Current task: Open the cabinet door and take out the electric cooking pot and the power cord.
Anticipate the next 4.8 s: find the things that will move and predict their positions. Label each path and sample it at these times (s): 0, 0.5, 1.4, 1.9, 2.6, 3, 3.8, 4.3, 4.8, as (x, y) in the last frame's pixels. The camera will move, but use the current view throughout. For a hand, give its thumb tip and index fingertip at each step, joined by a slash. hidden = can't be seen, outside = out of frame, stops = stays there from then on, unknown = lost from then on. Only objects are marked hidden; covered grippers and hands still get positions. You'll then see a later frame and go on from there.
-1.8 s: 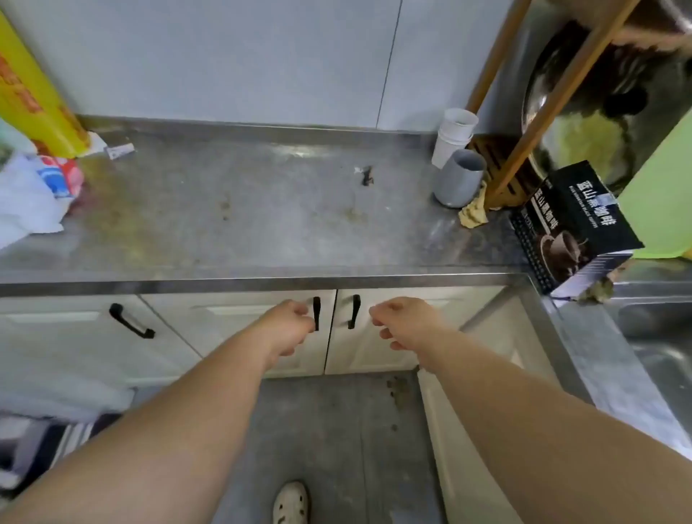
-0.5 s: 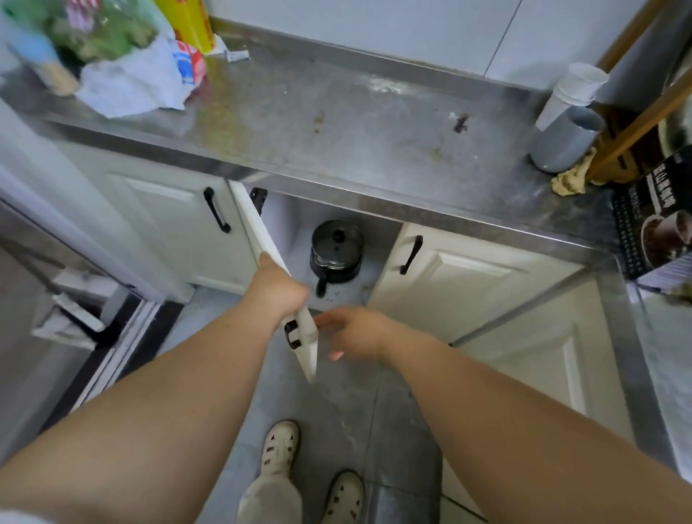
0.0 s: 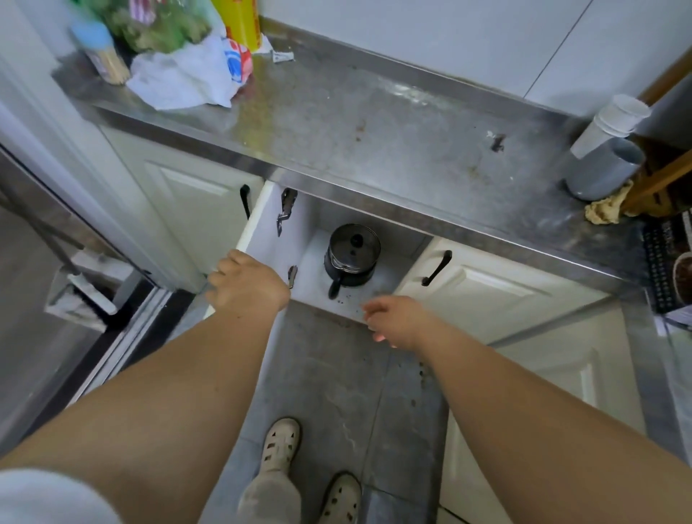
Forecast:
white cabinet door with black handle: (251, 292) (232, 270) stops
white cabinet door with black handle: (497, 292) (497, 292) (487, 317) (506, 365) (517, 381) (525, 380) (546, 389) stops
left hand: (272, 288)/(229, 261) (336, 258)/(320, 220) (450, 304)/(435, 305) (479, 413)/(469, 402) (478, 407)/(467, 389) (460, 390)/(449, 374) (394, 319)/(389, 316) (375, 283)/(372, 285) (383, 304)/(378, 301)
right hand: (369, 317)/(360, 305) (388, 286)/(380, 281) (464, 295)/(465, 266) (517, 416)/(510, 394) (569, 486)/(575, 467) (576, 486)/(586, 467) (477, 377)/(482, 358) (436, 318)/(435, 312) (420, 319)/(425, 311)

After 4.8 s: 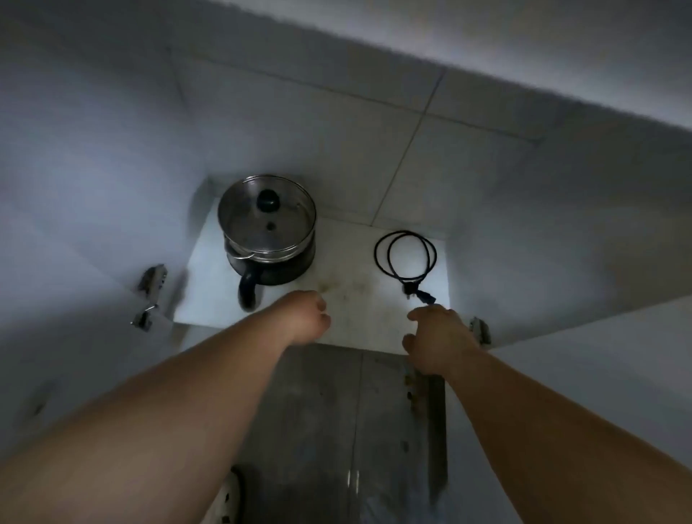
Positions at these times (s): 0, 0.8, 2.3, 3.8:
dark green electric cooking pot with glass lid: (268, 230) (268, 230) (268, 230) (295, 254)
black power cord: (405, 263) (405, 263) (385, 306) (348, 292)
left hand: (329, 317)/(322, 310) (356, 323)/(346, 287) (348, 329)/(344, 289) (241, 305)/(235, 283)
right hand: (405, 335)/(410, 314) (404, 323)/(411, 293) (367, 317)/(368, 311) (333, 283)/(326, 273)

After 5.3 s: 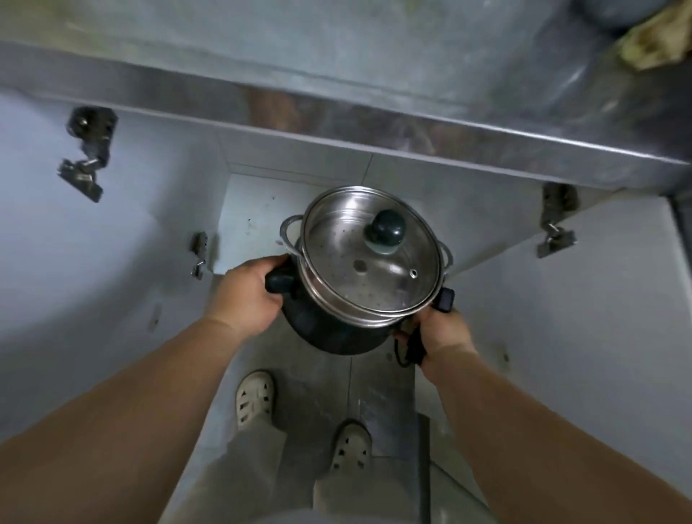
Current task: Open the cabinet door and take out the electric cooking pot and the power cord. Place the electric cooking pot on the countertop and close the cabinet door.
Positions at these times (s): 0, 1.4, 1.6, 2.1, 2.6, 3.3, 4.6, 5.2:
white cabinet door with black handle: (81, 259) (81, 259) (81, 259) (81, 259) (81, 259) (81, 259) (125, 282) (212, 220)
dark green electric cooking pot with glass lid: (359, 270) hidden hidden outside outside outside stops
black power cord: (422, 330) hidden outside outside outside outside outside outside

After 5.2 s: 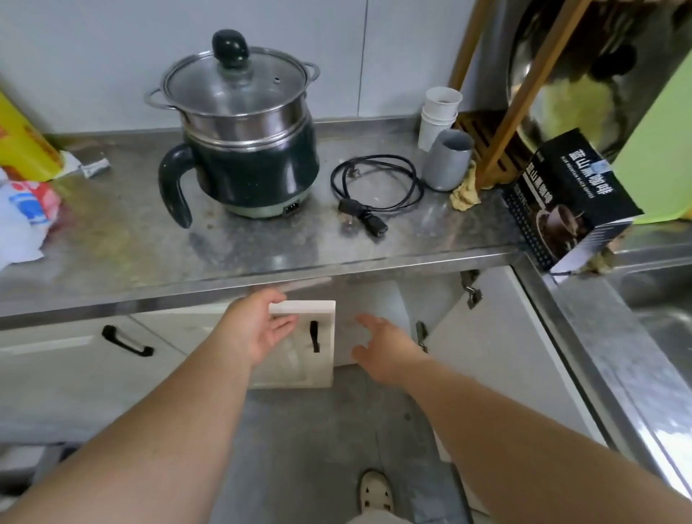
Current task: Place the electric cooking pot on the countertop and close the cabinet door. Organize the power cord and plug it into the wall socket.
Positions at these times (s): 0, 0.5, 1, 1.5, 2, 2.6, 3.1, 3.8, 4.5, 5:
white cabinet door with black handle: (254, 344) (245, 337) (278, 329) stops
white cabinet door with black handle: (508, 362) (492, 375) (464, 373) (413, 318) (400, 319) stops
dark green electric cooking pot with glass lid: (247, 135) (247, 135) (247, 135) (247, 135) (247, 135) (247, 135) (246, 136) (249, 125) (228, 104) (228, 104)
black power cord: (375, 191) (375, 191) (375, 191) (375, 191) (375, 191) (375, 191) (375, 191) (375, 191) (369, 175) (362, 81)
left hand: (284, 300)/(285, 293) (338, 344)/(340, 340) (325, 350)/(327, 333) (300, 333)/(270, 315) (294, 313)/(287, 286) (210, 220)/(213, 199) (179, 172)/(168, 147) (234, 173)/(217, 185) (298, 148)/(286, 154) (395, 21)/(402, 31)
right hand: (354, 342)/(351, 317) (519, 384)/(533, 355) (474, 353)/(491, 362) (383, 314)/(376, 314) (356, 297)/(353, 290) (356, 205)/(349, 210) (274, 144)/(277, 131) (366, 213)/(373, 188) (363, 200)/(368, 208) (377, 23)/(360, 29)

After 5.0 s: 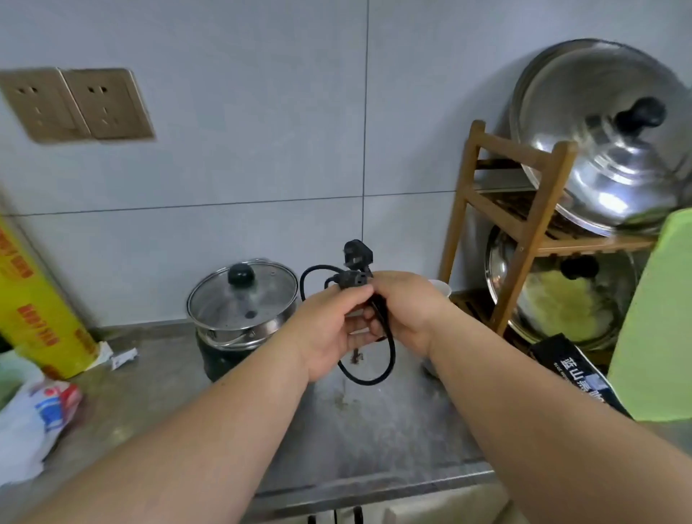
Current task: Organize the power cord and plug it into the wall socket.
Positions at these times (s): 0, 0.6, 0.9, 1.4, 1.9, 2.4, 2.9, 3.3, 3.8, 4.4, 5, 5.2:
black power cord: (351, 319) (342, 349) (321, 329) (381, 367) outside outside outside outside outside (198, 396) outside outside
left hand: (373, 289)/(378, 296) (332, 268)/(331, 274) (328, 270)/(343, 279) (359, 304)/(386, 304) outside unknown
right hand: (359, 285)/(346, 292) (381, 271)/(370, 275) (400, 271)/(390, 279) (581, 291)/(543, 281) (534, 436)/(487, 429) unknown

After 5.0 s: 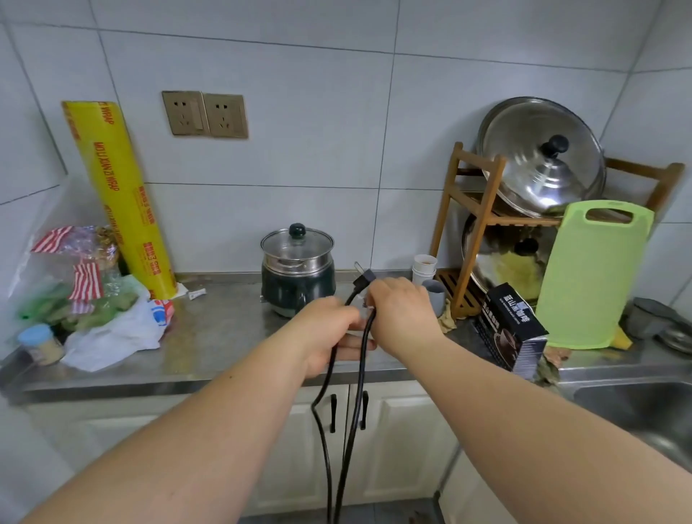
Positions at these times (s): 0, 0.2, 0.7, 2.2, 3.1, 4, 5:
black power cord: (351, 394) (355, 396) (357, 348) (205, 260) (239, 223) (239, 219) (238, 216)
left hand: (357, 323)/(360, 315) (377, 326)/(377, 317) (375, 309)/(369, 303) (225, 143)/(211, 137) (226, 126)/(211, 125) (228, 125)/(214, 126) (220, 125)/(213, 140)
right hand: (374, 314)/(370, 300) (376, 315)/(377, 296) (442, 279)/(420, 293) (296, 149)/(290, 158) (287, 143)/(283, 153) (273, 148)/(273, 157) (225, 120)/(245, 126)

